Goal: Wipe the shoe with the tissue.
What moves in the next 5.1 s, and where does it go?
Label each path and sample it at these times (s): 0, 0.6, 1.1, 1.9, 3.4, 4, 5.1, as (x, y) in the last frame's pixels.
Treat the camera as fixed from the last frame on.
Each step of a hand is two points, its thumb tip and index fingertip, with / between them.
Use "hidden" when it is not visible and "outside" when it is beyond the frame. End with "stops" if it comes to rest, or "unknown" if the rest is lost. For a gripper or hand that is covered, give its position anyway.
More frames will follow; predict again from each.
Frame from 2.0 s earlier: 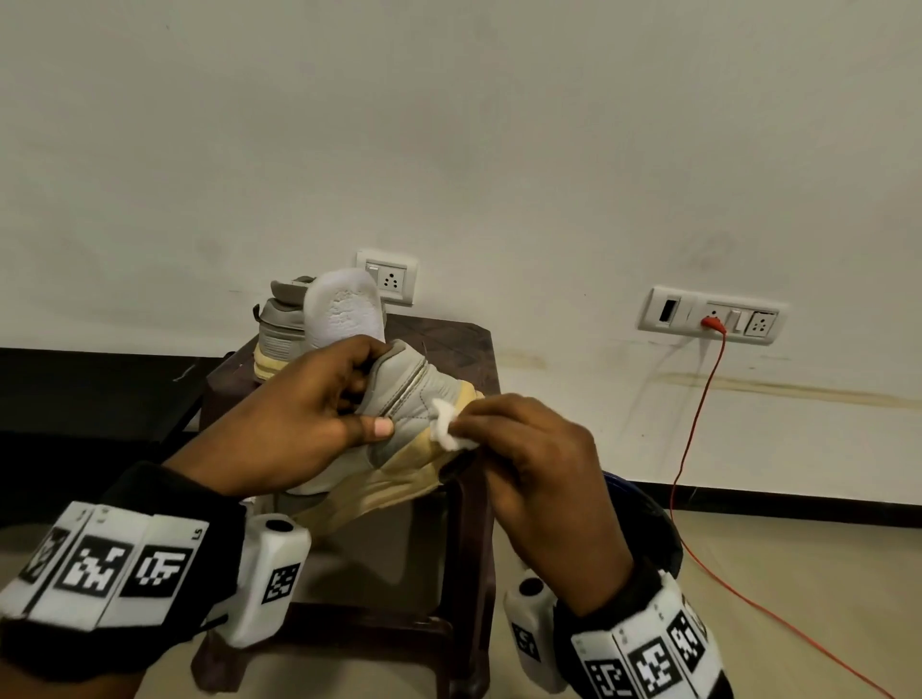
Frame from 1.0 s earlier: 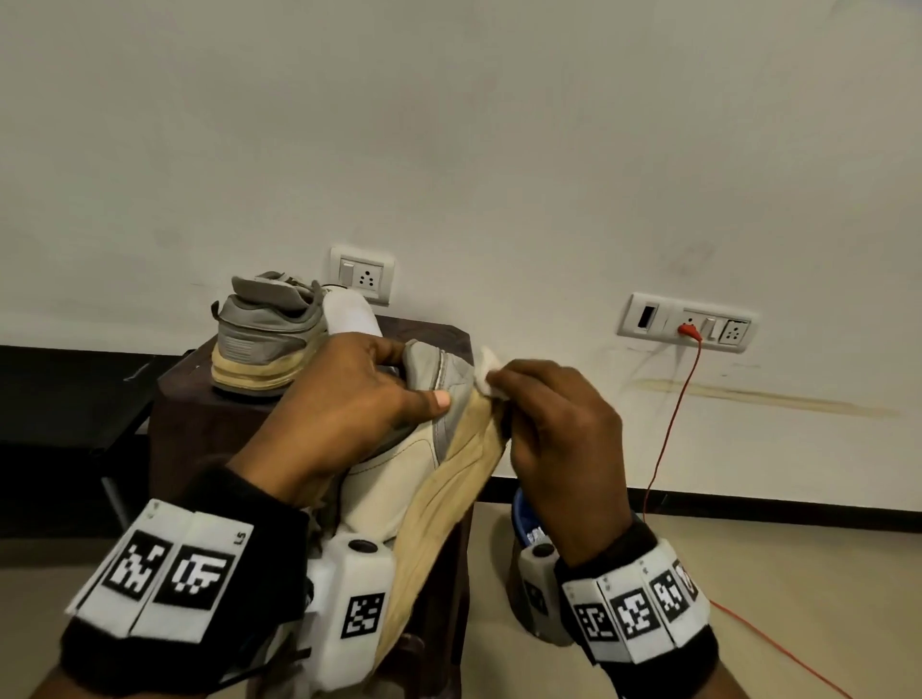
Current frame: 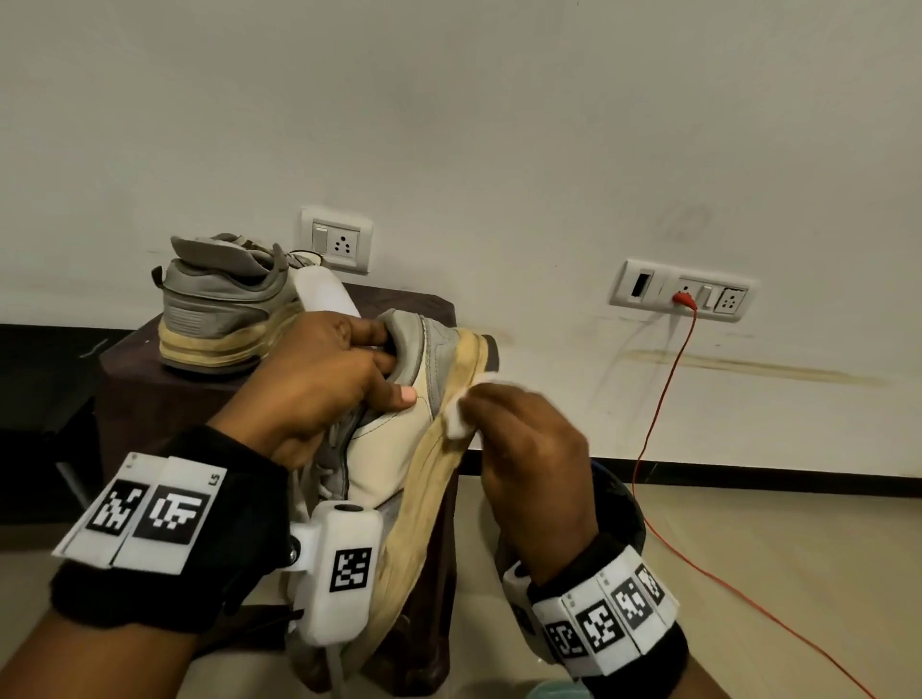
grey and cream sneaker: (396, 468) (391, 489) (405, 502) (387, 493) (404, 457) (412, 454) (435, 474)
small white tissue: (462, 408) (428, 463) (471, 403) (434, 407) (428, 379) (449, 363) (411, 442)
left hand: (407, 405)/(423, 347) (401, 416)/(426, 365) (421, 424)/(450, 367) (411, 449)/(443, 371) (392, 408)/(422, 332) (413, 383)/(374, 369) (433, 407)/(457, 366)
right hand: (473, 423)/(462, 404) (440, 463)/(428, 438) (467, 425)/(463, 398) (444, 425)/(436, 397) (443, 387)/(436, 368) (461, 372)/(456, 349) (423, 443)/(411, 422)

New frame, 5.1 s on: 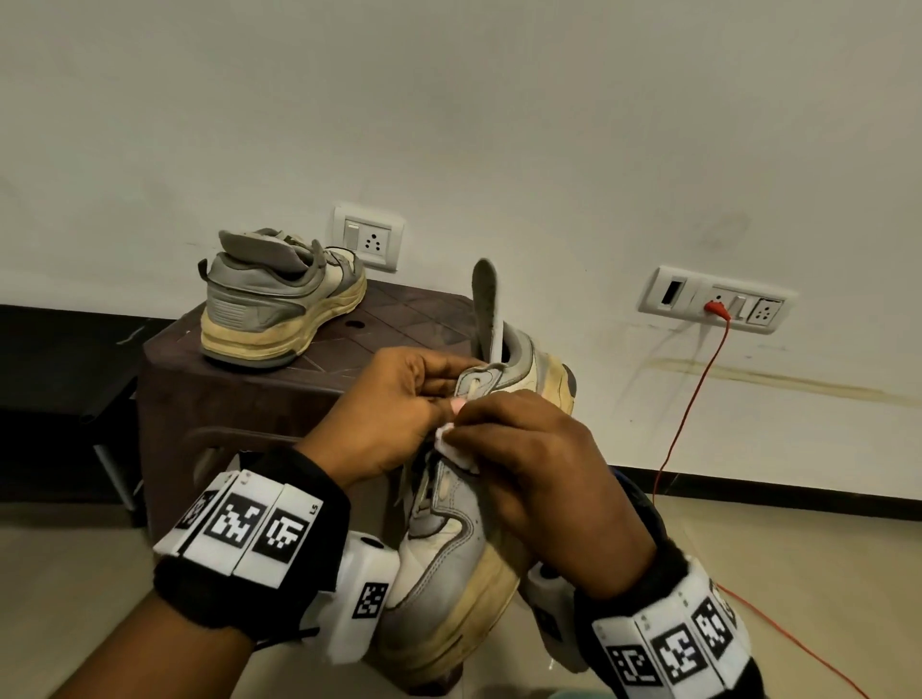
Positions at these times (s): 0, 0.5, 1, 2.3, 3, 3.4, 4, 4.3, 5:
grey and cream sneaker: (473, 478) (454, 464) (434, 434) (465, 394) (440, 398) (439, 400) (451, 397) (466, 404) (471, 410)
small white tissue: (451, 445) (419, 454) (409, 447) (497, 363) (453, 461) (461, 447) (455, 487) (483, 405) (460, 399)
left hand: (472, 410)/(498, 370) (452, 406)/(479, 363) (407, 386)/(433, 351) (419, 354)/(437, 315) (434, 365)/(422, 330) (429, 356)/(414, 329) (446, 353)/(428, 323) (463, 354)/(449, 323) (460, 356)/(481, 316)
right hand: (463, 447)/(451, 425) (431, 476)/(419, 452) (427, 442)/(410, 419) (505, 365)/(502, 357) (474, 439)/(452, 426) (480, 445)/(452, 434) (479, 466)/(452, 454) (494, 405)/(476, 390) (473, 426)/(458, 411)

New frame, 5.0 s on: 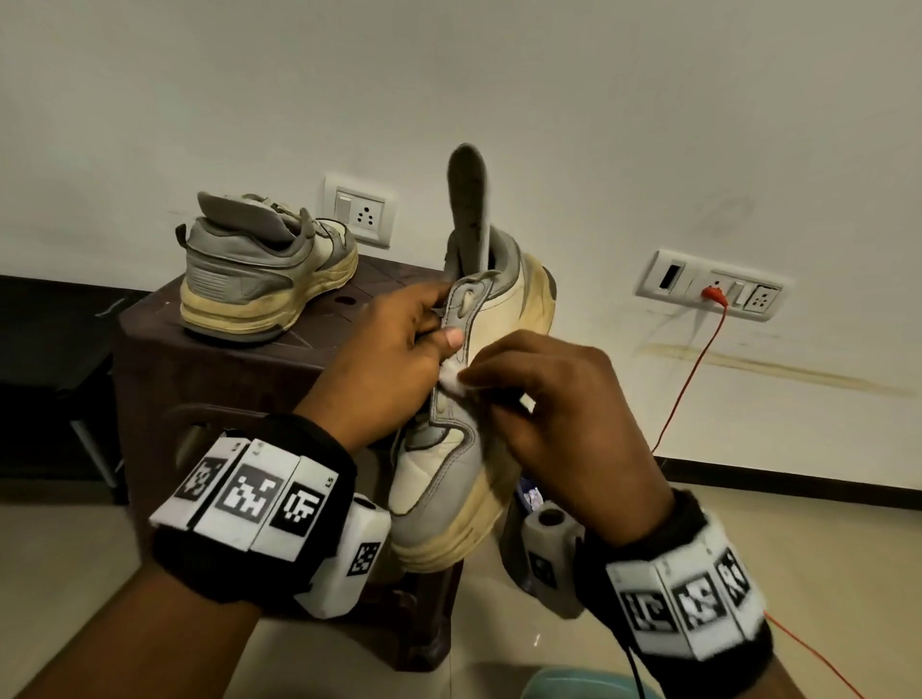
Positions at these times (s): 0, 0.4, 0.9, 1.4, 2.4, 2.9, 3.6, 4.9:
grey and cream sneaker: (465, 389) (490, 395) (498, 391) (512, 380) (459, 380) (459, 360) (446, 365) (484, 385)
small white tissue: (455, 378) (493, 374) (504, 367) (517, 345) (457, 469) (477, 384) (465, 455) (522, 402)
left hand: (456, 333)/(478, 291) (501, 332)/(510, 306) (498, 362)/(479, 359) (516, 359)/(515, 313) (437, 343)/(428, 344) (436, 319)/(412, 326) (441, 324)/(443, 331) (487, 321)/(483, 324)
right hand: (468, 406)/(452, 390) (498, 372)/(490, 363) (515, 365)/(507, 356) (538, 348)/(529, 333) (484, 451)/(451, 435) (489, 386)/(478, 373) (487, 463)/(467, 444) (525, 404)/(509, 391)

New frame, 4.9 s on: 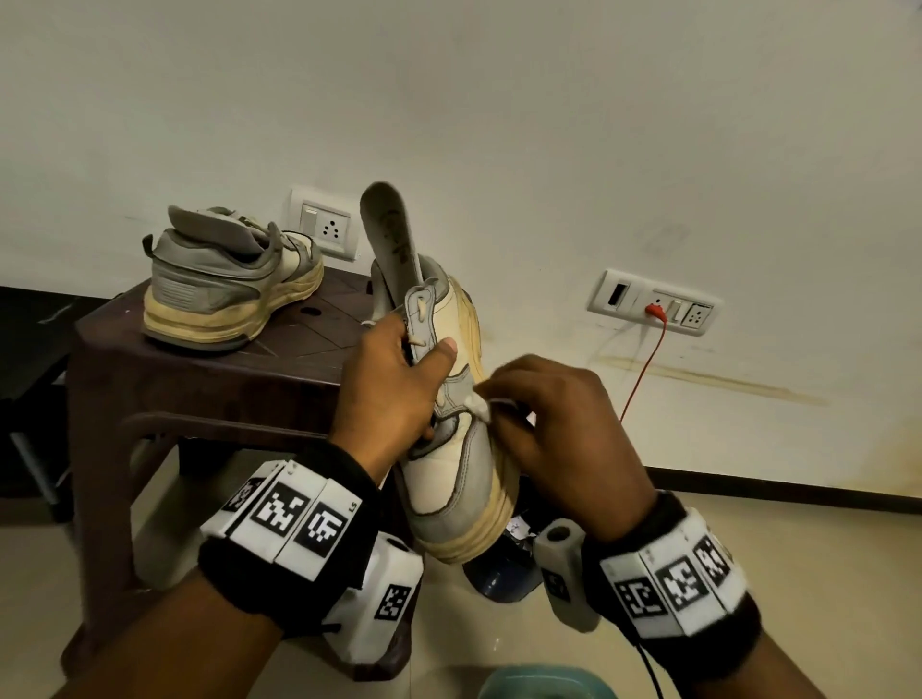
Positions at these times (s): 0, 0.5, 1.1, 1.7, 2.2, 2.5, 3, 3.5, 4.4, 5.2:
grey and cream sneaker: (444, 392) (441, 390) (436, 384) (450, 386) (451, 389) (449, 383) (448, 383) (437, 381) (441, 371) (440, 379)
small white tissue: (477, 406) (457, 433) (464, 397) (478, 486) (473, 519) (469, 427) (473, 435) (443, 421) (436, 463) (449, 444)
left hand: (447, 334)/(444, 336) (444, 328)/(440, 327) (459, 317)/(445, 322) (490, 353)/(484, 371) (515, 375)/(501, 379) (510, 358)/(495, 344) (473, 384)/(472, 355) (451, 392)/(475, 375) (466, 379)/(478, 359) (480, 408)/(472, 393)
right hand: (480, 408)/(465, 396) (474, 422)/(452, 407) (474, 399)/(458, 388) (499, 478)/(478, 467) (494, 527)/(469, 515) (486, 433)/(475, 421) (487, 437)/(463, 429) (457, 453)/(442, 441) (454, 470)/(439, 459) (473, 490)/(456, 477)

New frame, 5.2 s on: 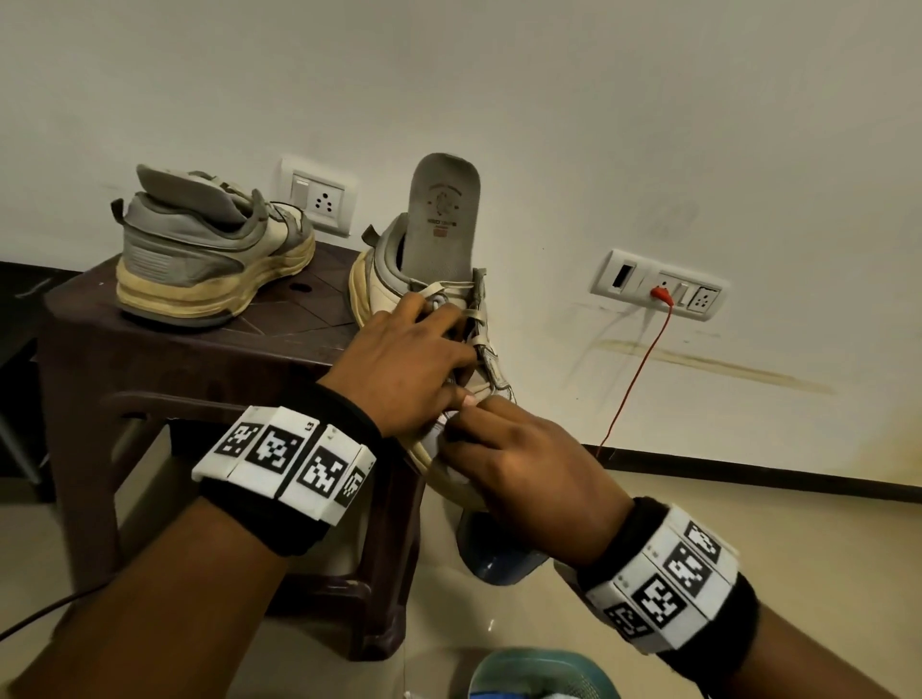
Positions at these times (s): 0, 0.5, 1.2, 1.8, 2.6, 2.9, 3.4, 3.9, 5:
grey and cream sneaker: (435, 360) (435, 357) (452, 362) (441, 355) (425, 325) (455, 315) (432, 370) (377, 422) (394, 400)
small white tissue: (444, 429) (450, 451) (517, 386) (511, 383) (536, 371) (568, 343) (586, 326) (458, 367) (442, 352)
left hand: (477, 392)/(469, 375) (479, 387)/(472, 374) (483, 393)/(457, 381) (446, 362)/(423, 358) (471, 356)/(427, 356) (502, 305)/(456, 332) (518, 290)/(455, 354) (432, 324)/(360, 396) (391, 289)/(373, 367)
right hand: (469, 478)/(451, 464) (475, 481)/(457, 464) (521, 385)/(510, 374) (517, 387)/(506, 371) (549, 382)/(538, 362) (593, 354)/(593, 328) (612, 350)/(604, 317) (482, 385)/(475, 356) (458, 363)/(459, 346)

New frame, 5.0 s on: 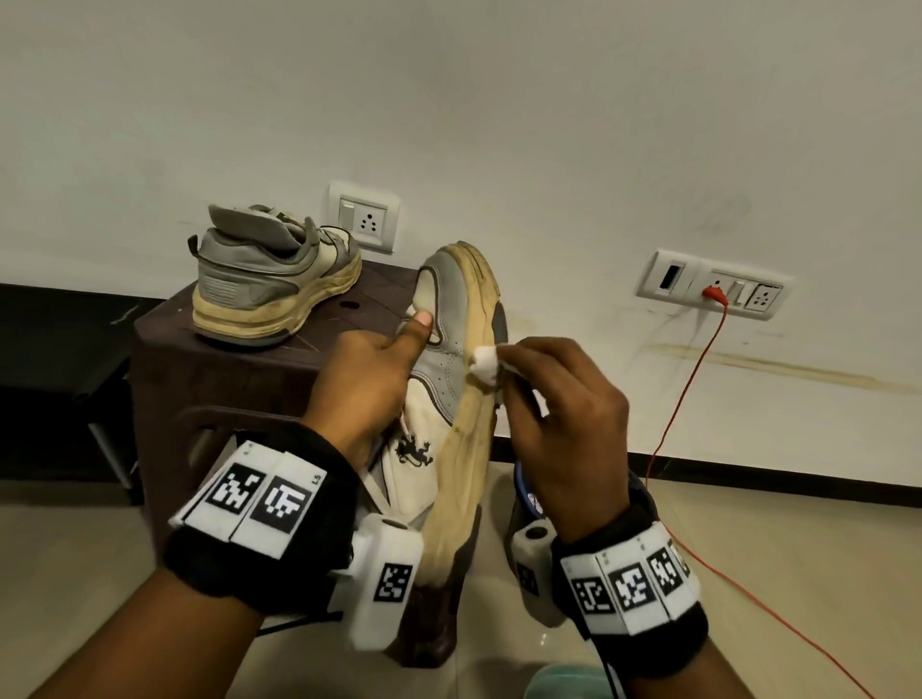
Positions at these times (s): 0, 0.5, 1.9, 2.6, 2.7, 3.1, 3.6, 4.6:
grey and cream sneaker: (439, 411) (415, 389) (443, 384) (438, 378) (435, 378) (443, 365) (442, 362) (444, 373)
small white tissue: (484, 363) (441, 393) (475, 472) (478, 411) (479, 423) (531, 429) (534, 419) hidden
left hand: (433, 305)/(418, 379) (396, 299)/(407, 353) (469, 359)/(425, 328) (448, 333)/(423, 325) (452, 326)/(422, 326) (432, 303)/(415, 322) (425, 294)/(404, 317) (446, 302)/(410, 321)
right hand: (500, 374)/(500, 357) (456, 407)/(455, 386) (489, 462)/(470, 450) (491, 415)/(477, 402) (494, 436)/(481, 425) (548, 429)/(531, 407) (561, 427)/(549, 405) (482, 384)/(456, 373)

